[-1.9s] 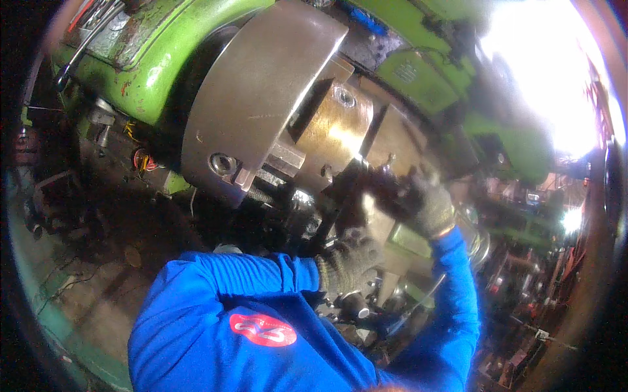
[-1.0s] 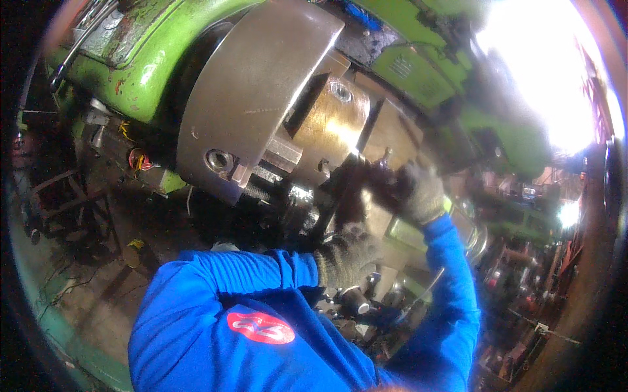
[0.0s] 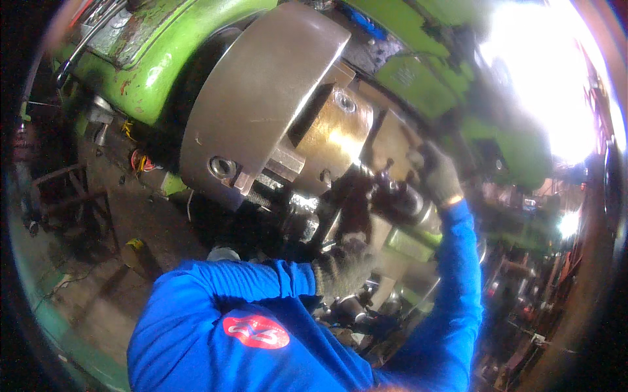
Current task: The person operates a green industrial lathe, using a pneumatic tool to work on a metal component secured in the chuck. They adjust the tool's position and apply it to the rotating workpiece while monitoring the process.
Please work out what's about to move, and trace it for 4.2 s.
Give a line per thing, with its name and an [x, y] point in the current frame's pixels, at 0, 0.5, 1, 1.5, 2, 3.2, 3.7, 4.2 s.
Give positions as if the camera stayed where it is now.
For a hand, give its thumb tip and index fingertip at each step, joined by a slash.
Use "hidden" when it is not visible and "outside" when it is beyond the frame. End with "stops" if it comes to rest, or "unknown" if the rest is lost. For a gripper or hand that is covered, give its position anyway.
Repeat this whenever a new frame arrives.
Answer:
left hand: [360, 277]/[364, 271] [365, 275]/[371, 272] [367, 276]/[374, 271] [363, 279]/[375, 274] [366, 277]/[376, 270] [366, 277]/[371, 274] [367, 257]/[373, 251] [365, 178]/[372, 182]
right hand: [410, 158]/[416, 152] [404, 161]/[393, 154] [399, 166]/[385, 139] [396, 158]/[388, 156] [399, 149]/[392, 147] [424, 174]/[431, 174] [434, 192]/[440, 188] [436, 194]/[444, 189]

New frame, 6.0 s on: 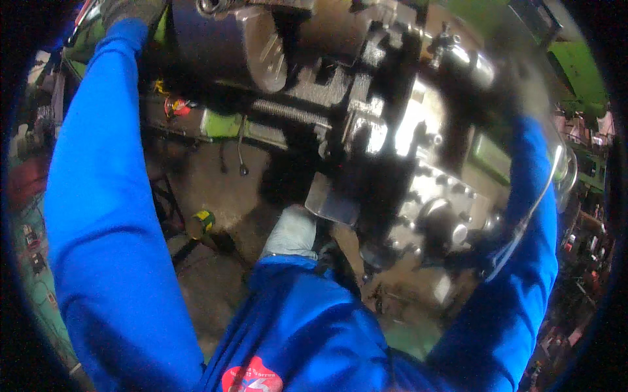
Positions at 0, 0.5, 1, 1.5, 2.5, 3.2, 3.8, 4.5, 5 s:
right hand: [509, 59]/[519, 59] [515, 58]/[524, 62] [511, 61]/[521, 63] [512, 56]/[512, 63] [508, 65]/[519, 59] [508, 66]/[522, 57] [514, 73]/[524, 62] [517, 71]/[517, 64] [521, 67]/[522, 59]

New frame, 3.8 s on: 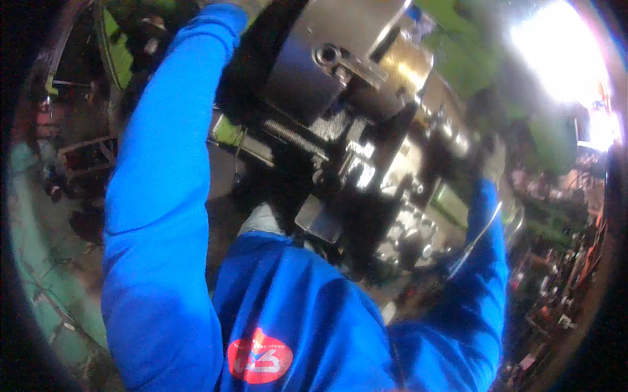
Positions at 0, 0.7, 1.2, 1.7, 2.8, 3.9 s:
right hand: [480, 141]/[491, 133] [482, 141]/[485, 134] [487, 137]/[489, 131] [484, 139]/[485, 130] [443, 131]/[445, 115] [443, 129]/[444, 115]

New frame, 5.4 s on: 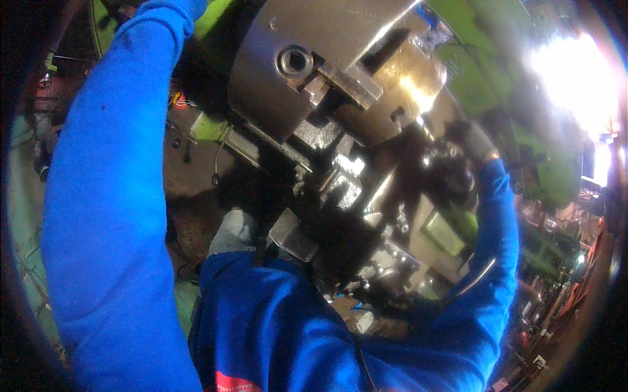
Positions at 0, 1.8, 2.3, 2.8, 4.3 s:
L-shaped steel hex key: hidden [382, 189] [383, 184] [392, 192] [381, 169]
right hand: [455, 133]/[452, 129] [429, 156]/[415, 153] [424, 160]/[412, 153] [412, 159]/[404, 153] [411, 139]/[407, 135]

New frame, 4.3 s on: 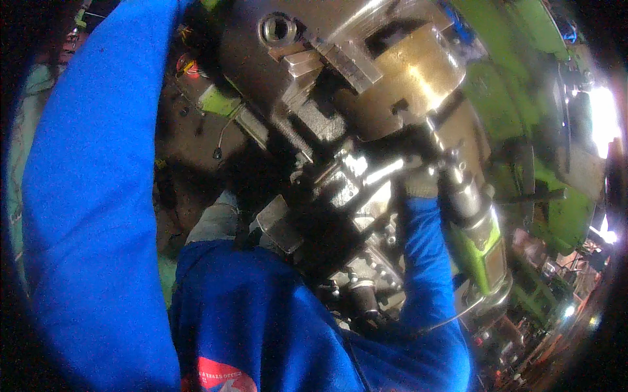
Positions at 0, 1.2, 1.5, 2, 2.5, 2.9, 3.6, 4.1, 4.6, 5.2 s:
L-shaped steel hex key: [385, 171] [387, 182] [381, 191] [389, 186] [448, 220] [437, 207] [418, 185] [421, 184] [427, 180] [427, 178]
right hand: [421, 145]/[418, 141] [390, 164]/[388, 158] [389, 161]/[392, 158] [390, 184]/[387, 179] [437, 233]/[439, 219] [426, 225]/[426, 205] [423, 225]/[424, 204] [423, 215]/[419, 210] [429, 212]/[426, 203] [431, 210]/[432, 202]

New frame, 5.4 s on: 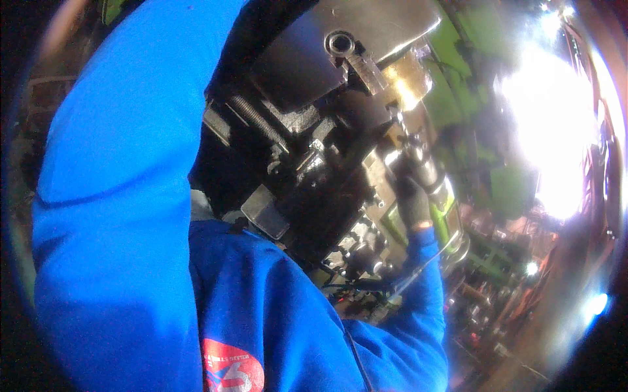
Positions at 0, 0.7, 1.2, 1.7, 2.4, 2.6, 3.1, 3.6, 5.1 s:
right hand: [397, 185]/[396, 179] [387, 175]/[390, 173] [383, 175]/[380, 165] [412, 178]/[414, 164] [428, 155]/[432, 149] [434, 157]/[433, 151] [431, 153]/[431, 147] [413, 151]/[424, 149] [454, 169]/[454, 173]

